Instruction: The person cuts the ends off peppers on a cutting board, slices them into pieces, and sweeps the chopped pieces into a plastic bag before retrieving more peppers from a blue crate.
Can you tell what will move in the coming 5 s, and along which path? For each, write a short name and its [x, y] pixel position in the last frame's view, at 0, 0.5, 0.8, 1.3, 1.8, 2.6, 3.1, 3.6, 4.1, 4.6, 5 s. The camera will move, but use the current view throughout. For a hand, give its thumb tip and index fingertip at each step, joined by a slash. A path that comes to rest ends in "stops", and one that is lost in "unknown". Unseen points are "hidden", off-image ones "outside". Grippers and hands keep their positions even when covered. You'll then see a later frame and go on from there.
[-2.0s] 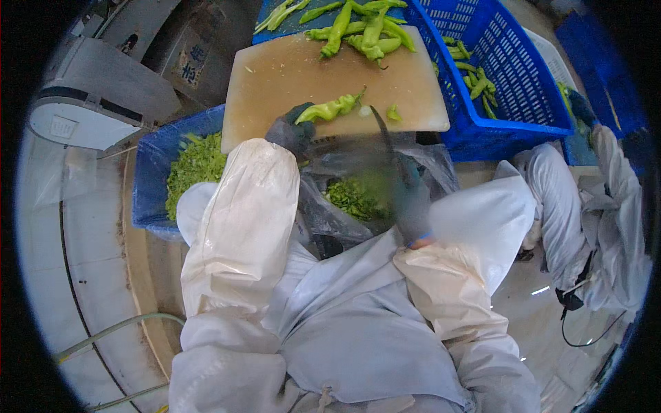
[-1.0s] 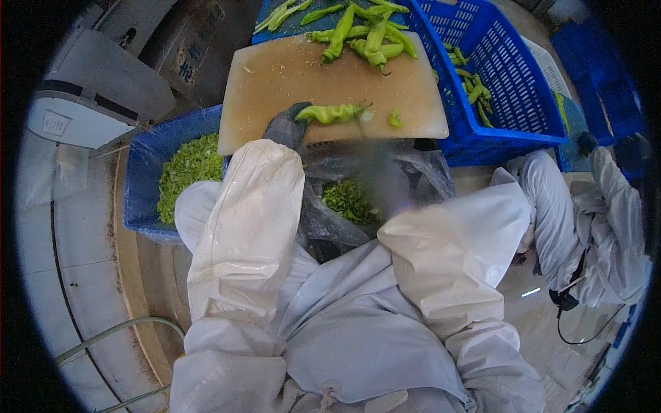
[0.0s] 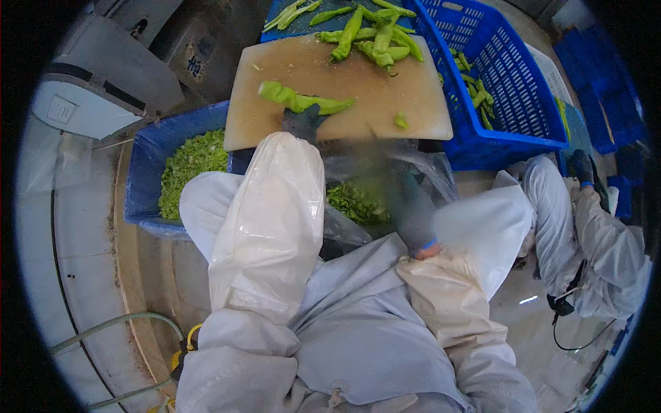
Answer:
dark curved knife: [379, 151] [373, 128] [377, 145] [366, 129] [397, 151] [325, 79] [330, 84] [346, 111] [381, 144] [403, 153] [399, 164]
wrinkled green pepper: [303, 102] [313, 106] [315, 105] [316, 106] [323, 95] [327, 92] stops
left hand: [316, 106]/[312, 95] [323, 108]/[314, 97] [325, 116]/[318, 101] [328, 115]/[321, 101] [337, 109]/[331, 98] [339, 120]/[321, 94] [342, 116]/[320, 92] [337, 115]/[318, 91] [335, 115]/[317, 91] [345, 105]/[304, 92] [334, 116]/[312, 104]
right hand: [391, 185]/[399, 168] [379, 154]/[386, 140] [387, 179]/[398, 158] [378, 159]/[381, 136] [406, 174]/[415, 155] [338, 96]/[343, 82] [332, 87]/[337, 84] [355, 132]/[360, 121] [396, 173]/[396, 148] [415, 182]/[421, 160] [409, 184]/[415, 163]

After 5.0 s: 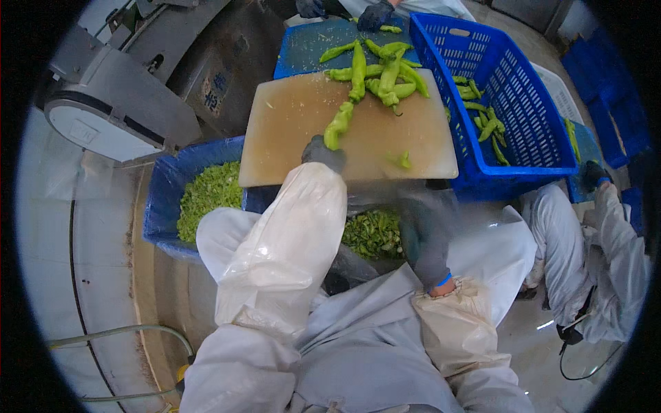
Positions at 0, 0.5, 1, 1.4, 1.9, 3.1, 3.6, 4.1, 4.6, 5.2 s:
dark curved knife: [399, 204] [393, 198] [401, 190] [416, 181] [404, 186] [370, 156] [385, 177] [374, 171] [362, 168] [384, 176]
wrinkled green pepper: [337, 130] [278, 125] [302, 45] stops
straight green pepper: [358, 71] [358, 71] [358, 65] [356, 88] [353, 129] [339, 155] [317, 136] [305, 151] stops
left hand: [340, 154]/[320, 141] [288, 98]/[294, 83] [361, 84]/[346, 70] [362, 118]/[339, 102] [346, 126]/[359, 118] [340, 167]/[342, 147] [320, 150]/[312, 132] [304, 142]/[290, 137] [310, 144]/[297, 137] [305, 139]/[299, 138]
right hand: [408, 224]/[414, 203] [401, 228]/[407, 206] [412, 225]/[419, 206] [421, 213]/[429, 199] [410, 214]/[418, 199] [375, 182]/[384, 166] [392, 228]/[400, 208] [379, 208]/[389, 192] [368, 201]/[376, 185] [390, 225]/[397, 207]

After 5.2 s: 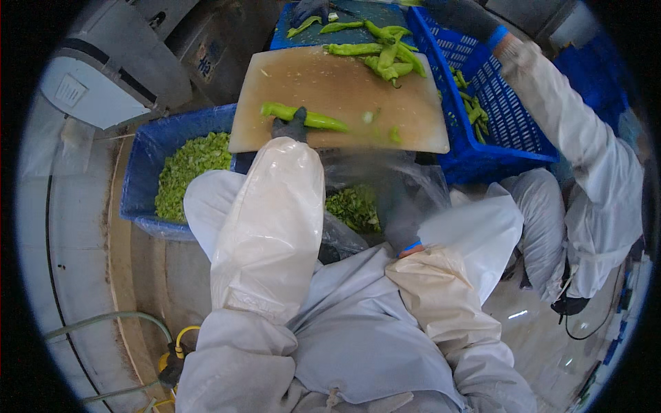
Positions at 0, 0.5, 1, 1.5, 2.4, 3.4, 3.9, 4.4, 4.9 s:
dark curved knife: [379, 147] [345, 119] [301, 92] [305, 104] [330, 124] [349, 137] [373, 160] [381, 154] [384, 156]
straight green pepper: [304, 117] [313, 111] [305, 103] [306, 109] [317, 116] [333, 124] [328, 124] [317, 117] [324, 107]
left hand: [301, 108]/[294, 107] [321, 110]/[302, 96] [307, 104]/[314, 102] [312, 106]/[311, 107] [304, 107]/[307, 102] [310, 106]/[320, 92] [306, 108]/[314, 90] [319, 117]/[303, 105] [318, 114]/[297, 103]
right hand: [384, 194]/[391, 177] [361, 149]/[367, 129] [309, 103]/[315, 92] [309, 118]/[318, 108] [335, 133]/[339, 123] [358, 147]/[363, 138] [379, 184]/[381, 168] [394, 190]/[400, 169] [395, 188]/[398, 178]

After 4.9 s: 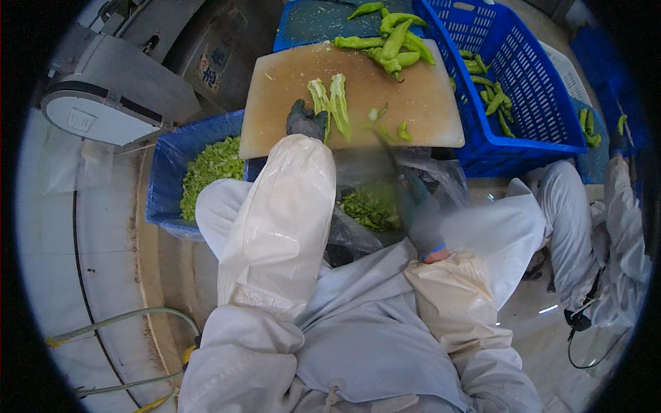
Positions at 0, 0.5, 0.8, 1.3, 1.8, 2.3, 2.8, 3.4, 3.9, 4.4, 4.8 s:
dark curved knife: [389, 155] [393, 156] [395, 154] [407, 151] [419, 146] [371, 131] [368, 119] [411, 133] [414, 161] [409, 141] [382, 144]
straight green pepper: [329, 105] [328, 106] [315, 70] [318, 26] stops
long tapered green pepper: [393, 43] [393, 43] [393, 43] [392, 36] [342, 65] [298, 109] [306, 103] [310, 94] [364, 146] [351, 137] [344, 130]
left hand: [325, 113]/[303, 103] [337, 126]/[322, 114] [321, 80]/[312, 78] [398, 56]/[381, 45] [366, 84]/[361, 86] [336, 113]/[330, 112] [348, 113]/[339, 112] [327, 120]/[313, 96] [347, 157]/[349, 142] [328, 147]/[344, 128] [319, 132]/[337, 126]
right hand: [402, 189]/[407, 178] [401, 188]/[406, 175] [404, 189]/[409, 176] [412, 187]/[410, 181] [422, 184]/[423, 177] [381, 161]/[386, 151] [371, 145]/[376, 140] [413, 159]/[416, 155] [413, 192]/[420, 182] [413, 173]/[421, 158] [397, 183]/[403, 160]

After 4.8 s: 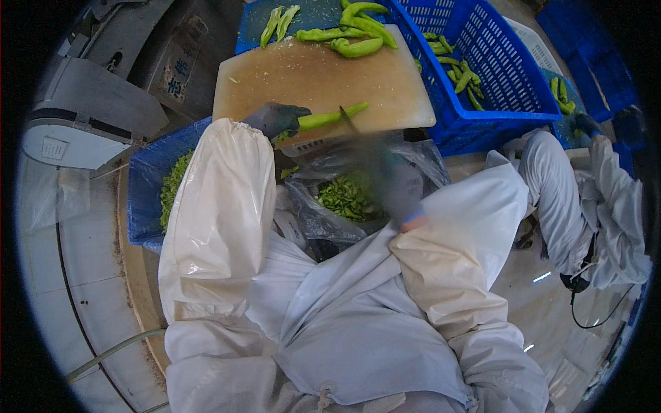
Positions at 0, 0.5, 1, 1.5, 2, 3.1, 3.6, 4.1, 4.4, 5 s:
dark curved knife: [354, 131] [368, 123] [362, 123] [373, 133] [363, 134] [338, 77] [347, 89] [349, 111] [349, 119] [338, 107]
long tapered green pepper: [314, 122] [314, 121] [317, 123] [300, 124] [307, 109] [336, 94] [339, 93] [329, 96] [328, 97] [315, 91]
left hand: [290, 128]/[308, 120] [295, 131]/[311, 121] [295, 133]/[310, 120] [284, 131]/[297, 117] [306, 123]/[304, 118] [333, 103]/[350, 97] [337, 103]/[345, 106] [326, 105]/[332, 109] [327, 107]/[326, 107] [321, 97]/[313, 84]
right hand: [375, 168]/[378, 144] [382, 157]/[386, 133] [380, 155]/[380, 135] [386, 164]/[391, 150] [381, 158]/[386, 150] [338, 83]/[343, 78] [339, 99]/[347, 98] [350, 131]/[353, 123] [356, 139]/[359, 136] [343, 122]/[348, 121]

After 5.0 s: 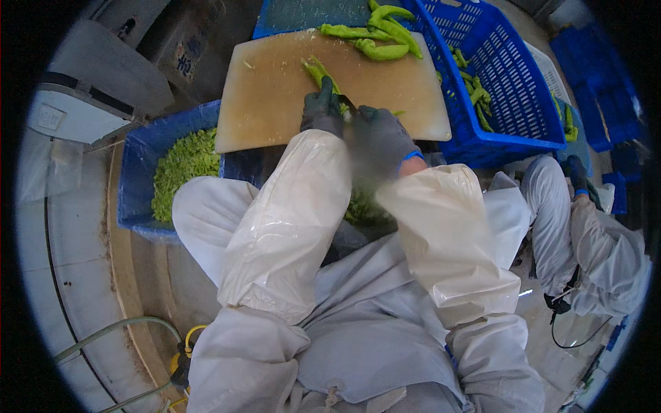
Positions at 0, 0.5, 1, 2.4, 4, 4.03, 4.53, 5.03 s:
dark curved knife: [352, 108] [371, 137] [380, 143] [372, 146] [369, 147] [367, 142] [338, 138] [373, 155]
long tapered green pepper: [327, 87] [348, 91] [339, 85] [293, 120] [301, 15] stops
short plump green pepper: [384, 52] [384, 52] [384, 52] [384, 52] [327, 92] [327, 87] [322, 88] [331, 92]
left hand: [333, 94]/[326, 80] [336, 94]/[333, 78] [338, 88]/[316, 78] [282, 145]/[289, 135] [311, 110]/[312, 91] [312, 110]/[310, 92] [318, 108]/[315, 88] [320, 106]/[318, 89]
right hand: [356, 125]/[360, 124] [372, 173]/[375, 150] [387, 187]/[395, 166] [378, 185]/[383, 163] [381, 181]/[384, 174] [379, 180]/[383, 173] [350, 180]/[357, 162] [382, 195]/[390, 177]

